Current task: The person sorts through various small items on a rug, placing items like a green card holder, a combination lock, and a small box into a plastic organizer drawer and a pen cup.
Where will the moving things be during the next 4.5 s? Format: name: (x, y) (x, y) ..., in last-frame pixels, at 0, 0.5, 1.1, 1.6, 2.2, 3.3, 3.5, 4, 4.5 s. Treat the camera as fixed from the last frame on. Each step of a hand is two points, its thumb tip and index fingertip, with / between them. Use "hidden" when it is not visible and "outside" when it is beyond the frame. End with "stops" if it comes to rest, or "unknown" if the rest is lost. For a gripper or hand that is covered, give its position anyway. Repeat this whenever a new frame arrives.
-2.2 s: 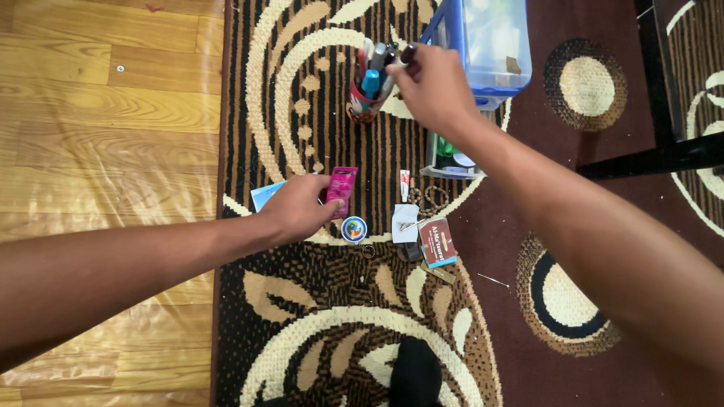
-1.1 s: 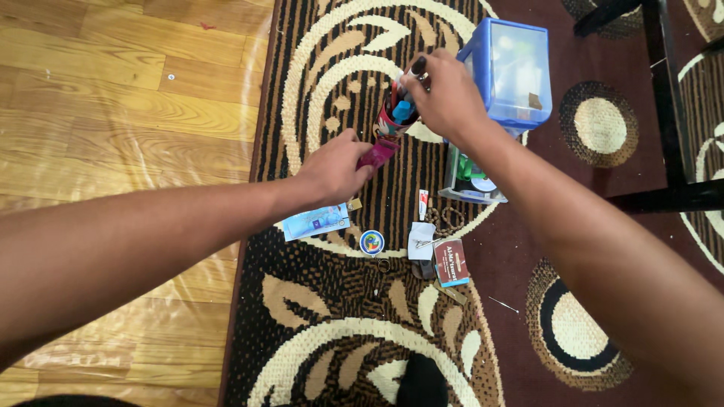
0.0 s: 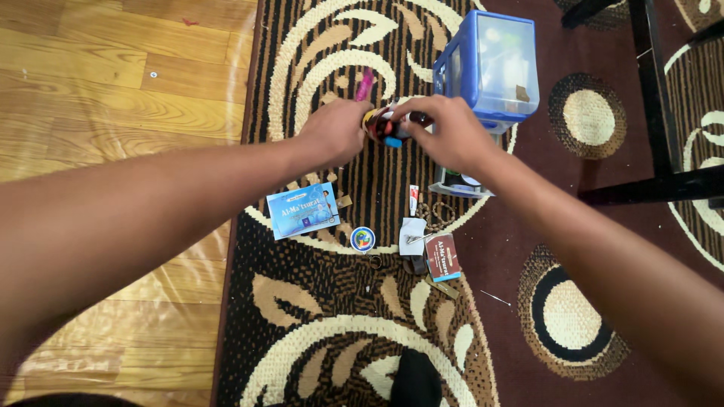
red patterned pen cup: (379, 125) (397, 143) (385, 148) (380, 148) (379, 147) (376, 153) (374, 154) (379, 150) (371, 150)
pink sachet: (364, 87) (412, 96) (368, 106) (361, 108) (363, 107) (353, 107) (354, 109) (355, 113) (376, 90)
white marker with black cap: (407, 120) (420, 138) (477, 129) (410, 132) (410, 137) (439, 170) (405, 192) (354, 238) (354, 238)
gray highlighter: (389, 143) (389, 143) (389, 143) (389, 143) (395, 140) (385, 191) stops
red-handled knife: (380, 148) (380, 148) (380, 148) (380, 148) (380, 148) (380, 148) (380, 148) (363, 148) (368, 138)
blue-capped highlighter: (393, 141) (393, 141) (393, 141) (393, 141) (393, 141) (393, 141) (393, 141) (383, 173) (387, 160)
left hand: (365, 125)/(369, 122) (386, 163)/(399, 131) (393, 172)/(376, 140) (382, 171)/(371, 147) (377, 160)/(371, 147) (369, 148)/(365, 143) (366, 150)/(354, 154) (377, 153)/(366, 149) (379, 138)/(367, 128)
right hand: (404, 127)/(393, 117) (411, 142)/(401, 126) (479, 112)/(472, 117) (384, 167)/(405, 134) (398, 154)/(400, 130) (429, 177)/(428, 174) (410, 197)/(405, 185) (398, 171)/(385, 159) (399, 166)/(390, 153)

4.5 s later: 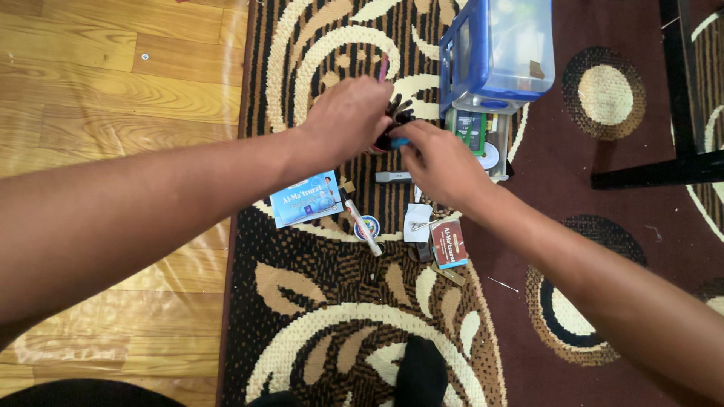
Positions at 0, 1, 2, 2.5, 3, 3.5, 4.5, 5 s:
red patterned pen cup: (385, 136) (385, 136) (385, 136) (385, 136) (395, 140) (402, 141) (394, 146) (387, 142)
pink sachet: (384, 69) hidden (324, 85) (332, 184) (328, 176) stops
red-handled knife: (377, 120) (387, 97) (368, 87) (362, 193) stops
blue-capped highlighter: (399, 142) (405, 133) (401, 134) (402, 129) (412, 166) (407, 166) (398, 167) (397, 163)
left hand: (386, 121)/(374, 111) (397, 80)/(383, 88) (361, 19)/(347, 38) (337, 162)/(337, 162) (390, 165)/(401, 122) (391, 173)/(397, 129) (389, 172)/(389, 132) (383, 175)/(386, 129)
right hand: (407, 150)/(398, 137) (403, 140)/(400, 125) (408, 122)/(401, 126) (399, 126)/(398, 121) (407, 170)/(403, 154) (397, 178)/(404, 162) (381, 178)/(386, 159) (379, 182)/(404, 171)

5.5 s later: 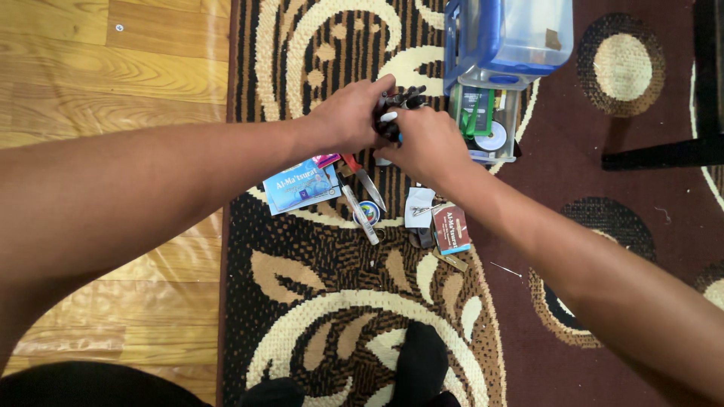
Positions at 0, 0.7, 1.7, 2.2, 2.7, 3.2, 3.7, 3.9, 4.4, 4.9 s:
red patterned pen cup: (390, 119) (387, 116) (377, 113) (376, 118) (382, 120) (379, 116) (383, 119) (380, 119) (378, 119) (370, 118)
white marker with black cap: (359, 213) (359, 213) (359, 213) (359, 213) (356, 205) (328, 222) (393, 181) (434, 112) (403, 97) (402, 96)
silver nail clipper: hidden hidden (489, 144) (496, 203) stops
blue-capped highlighter: (399, 138) (396, 139) (382, 99) (373, 102) (379, 111) (375, 107) (378, 88) (377, 87) (378, 98) (376, 93)
left hand: (388, 150)/(388, 97) (383, 151)/(385, 100) (381, 116)/(380, 58) (375, 102)/(375, 74) (383, 102)/(376, 77) (373, 117)/(375, 78) (373, 92)/(380, 75) (371, 89)/(380, 71) (369, 105)/(369, 76) (361, 109)/(362, 84)
right hand: (381, 159)/(397, 137) (380, 156)/(390, 137) (490, 150)/(489, 142) (513, 197)/(510, 193) (355, 232)/(373, 215) (329, 246)/(342, 222) (375, 193)/(378, 192) (411, 127)/(414, 119) (399, 94)/(407, 83) (376, 103)/(391, 94)

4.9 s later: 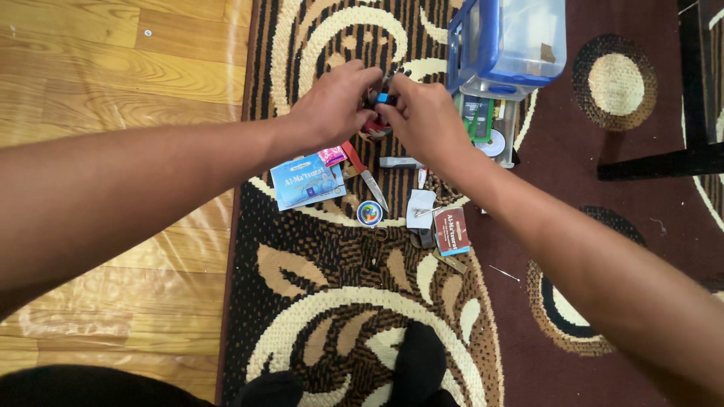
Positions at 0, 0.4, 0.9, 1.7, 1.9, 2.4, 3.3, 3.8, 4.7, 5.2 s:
red-handled knife: (365, 173) (365, 173) (365, 173) (365, 173) (365, 173) (365, 173) (365, 173) (349, 148) (496, 183) (516, 188)
blue-capped highlighter: (382, 98) (395, 75) (399, 93) (391, 103) stops
left hand: (368, 114)/(369, 91) (382, 82)/(377, 74) (387, 95)/(379, 77) (391, 80)/(391, 75) (378, 91)/(382, 83) (389, 89)/(387, 75) (383, 82)/(388, 73) (323, 148)/(325, 105) (334, 174)/(337, 142) (315, 176)/(319, 149)
right hand: (382, 109)/(397, 101) (413, 87)/(425, 89) (406, 96)/(422, 98) (395, 128)/(403, 114) (399, 116)/(405, 105) (412, 86)/(415, 71) (399, 99)/(397, 78) (361, 183)/(357, 168) (487, 181)/(483, 179) (523, 212)/(512, 207)

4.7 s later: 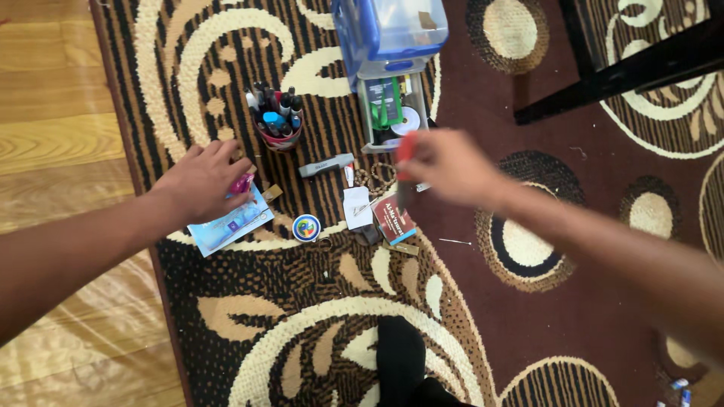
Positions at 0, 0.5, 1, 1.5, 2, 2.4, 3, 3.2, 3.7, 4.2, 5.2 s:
pink sachet: (241, 184) (233, 187) (217, 185) (226, 181) (211, 181) stops
red-handled knife: (405, 170) (431, 164) (409, 120) (402, 127) (407, 125) (409, 128) (425, 115) (424, 110) (410, 114) (411, 112) (402, 100)
left hand: (253, 197)/(248, 162) (234, 205)/(230, 175) (217, 210)/(215, 174) (226, 209)/(225, 174) (211, 220)/(213, 182) (202, 224)/(205, 193) (206, 222)/(209, 186) (207, 223)/(208, 187) (206, 224)/(209, 189) (208, 223)/(211, 189) (204, 224)/(205, 193)
right hand: (401, 166)/(399, 164) (447, 183)/(437, 181) (416, 144)/(412, 137) (414, 152)/(409, 144) (421, 147)/(414, 142) (422, 149)/(414, 143) (436, 132)/(433, 132) (431, 122)/(429, 121) (424, 112)/(420, 105) (409, 139)/(423, 139) (421, 127)/(426, 121)

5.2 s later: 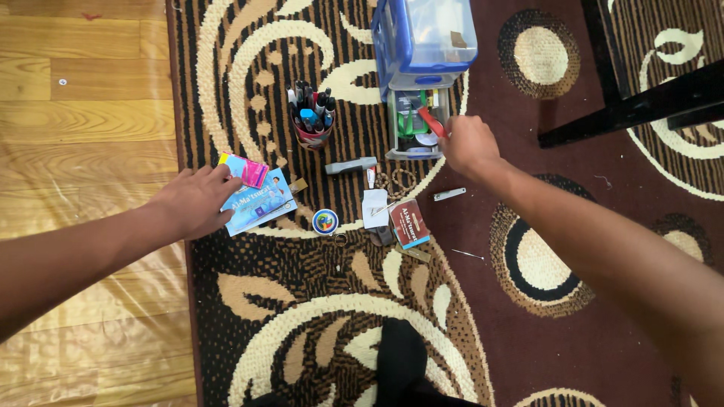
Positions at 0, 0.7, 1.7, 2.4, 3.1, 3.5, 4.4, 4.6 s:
clear drawer with green card holder: (419, 123) (419, 123) (412, 95) (403, 96) stops
empty clear drawer with blue handle: (424, 80) (424, 80) (424, 80) (424, 80) (425, 85) (430, 108) (423, 79) (418, 81)
right hand: (443, 143)/(448, 138) (471, 150)/(475, 150) (420, 132)/(420, 88) (431, 154)/(433, 135) (444, 86)/(428, 93) (447, 138)/(433, 143) (437, 93)/(436, 86) (445, 79)/(428, 82)

